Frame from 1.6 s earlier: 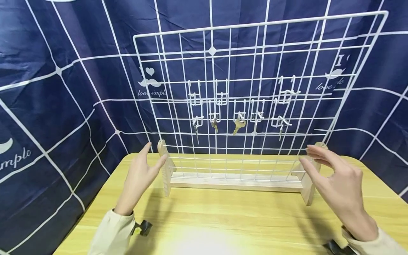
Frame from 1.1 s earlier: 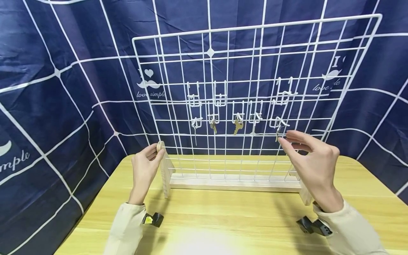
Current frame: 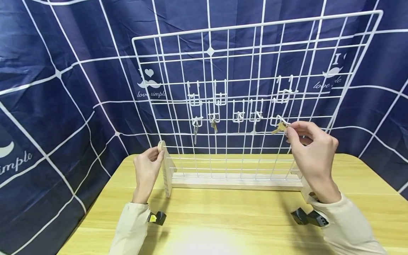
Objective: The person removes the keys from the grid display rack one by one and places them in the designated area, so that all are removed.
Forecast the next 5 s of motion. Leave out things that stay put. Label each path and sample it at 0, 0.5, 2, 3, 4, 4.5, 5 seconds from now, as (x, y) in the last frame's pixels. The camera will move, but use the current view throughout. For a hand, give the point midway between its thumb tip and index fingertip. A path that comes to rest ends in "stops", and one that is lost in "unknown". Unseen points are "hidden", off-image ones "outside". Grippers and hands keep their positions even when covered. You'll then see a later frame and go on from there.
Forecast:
metal key: (280, 127) (291, 127) (280, 160) (271, 185) (264, 205) (260, 205) (259, 207)
right hand: (298, 126) (311, 125) (297, 157) (284, 180) (273, 199) (269, 202) (267, 203)

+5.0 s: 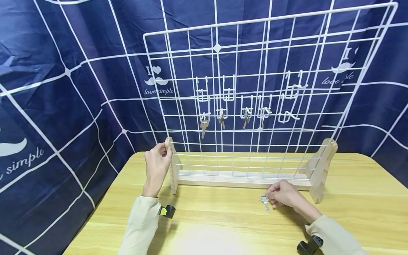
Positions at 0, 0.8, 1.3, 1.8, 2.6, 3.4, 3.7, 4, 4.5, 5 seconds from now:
metal key: (263, 120) (263, 120) (263, 120) (263, 120) (263, 120) (266, 122) (268, 121) (270, 120) (275, 119) (273, 136)
right hand: (274, 200) (275, 199) (275, 201) (278, 193) (273, 124) (280, 119) (283, 119) (285, 117) (292, 116) (287, 134)

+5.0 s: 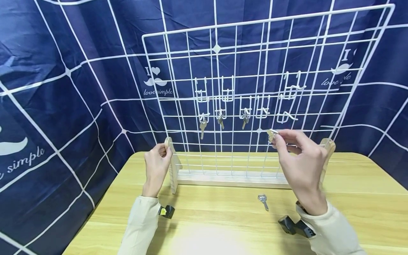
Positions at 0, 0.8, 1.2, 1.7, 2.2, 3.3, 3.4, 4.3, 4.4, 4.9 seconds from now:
metal key: (272, 136) (263, 151) (262, 158) (259, 165) (258, 174) (254, 192) (254, 194) (252, 199) stops
right hand: (285, 134) (275, 150) (273, 157) (271, 164) (269, 171) (263, 189) (262, 191) (260, 196) stops

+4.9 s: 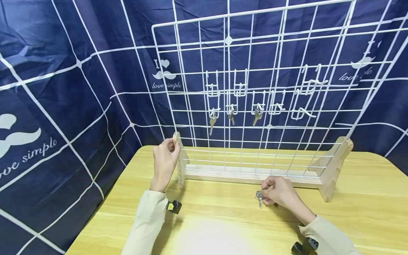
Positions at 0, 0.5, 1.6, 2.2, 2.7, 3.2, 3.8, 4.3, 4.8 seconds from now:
right hand: (269, 194) (268, 194) (276, 171) (271, 129) (269, 118) (270, 116) (274, 116) (278, 118) (280, 116)

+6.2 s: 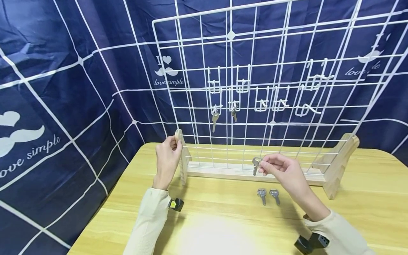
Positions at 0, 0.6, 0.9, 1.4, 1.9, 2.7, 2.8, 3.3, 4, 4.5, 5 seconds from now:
metal key: (256, 164) (254, 183) (253, 188) (254, 195) stops
right hand: (268, 164) (265, 182) (263, 187) (264, 195) (261, 190) (258, 192) (258, 192) (263, 187) (266, 160) (254, 129) (242, 116)

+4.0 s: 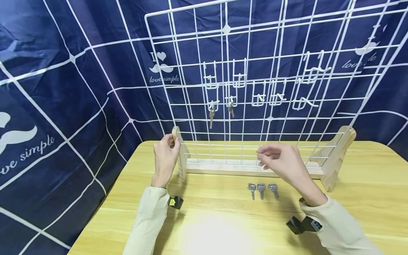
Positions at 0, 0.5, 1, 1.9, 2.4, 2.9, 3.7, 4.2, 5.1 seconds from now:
metal key: (231, 110) (231, 110) (231, 110) (234, 108) (236, 108) (238, 108) (241, 125) (240, 152) (246, 169)
right hand: (264, 156) (251, 124) (239, 112) (245, 107) (247, 109) (250, 107) (253, 125) (252, 151) (253, 164)

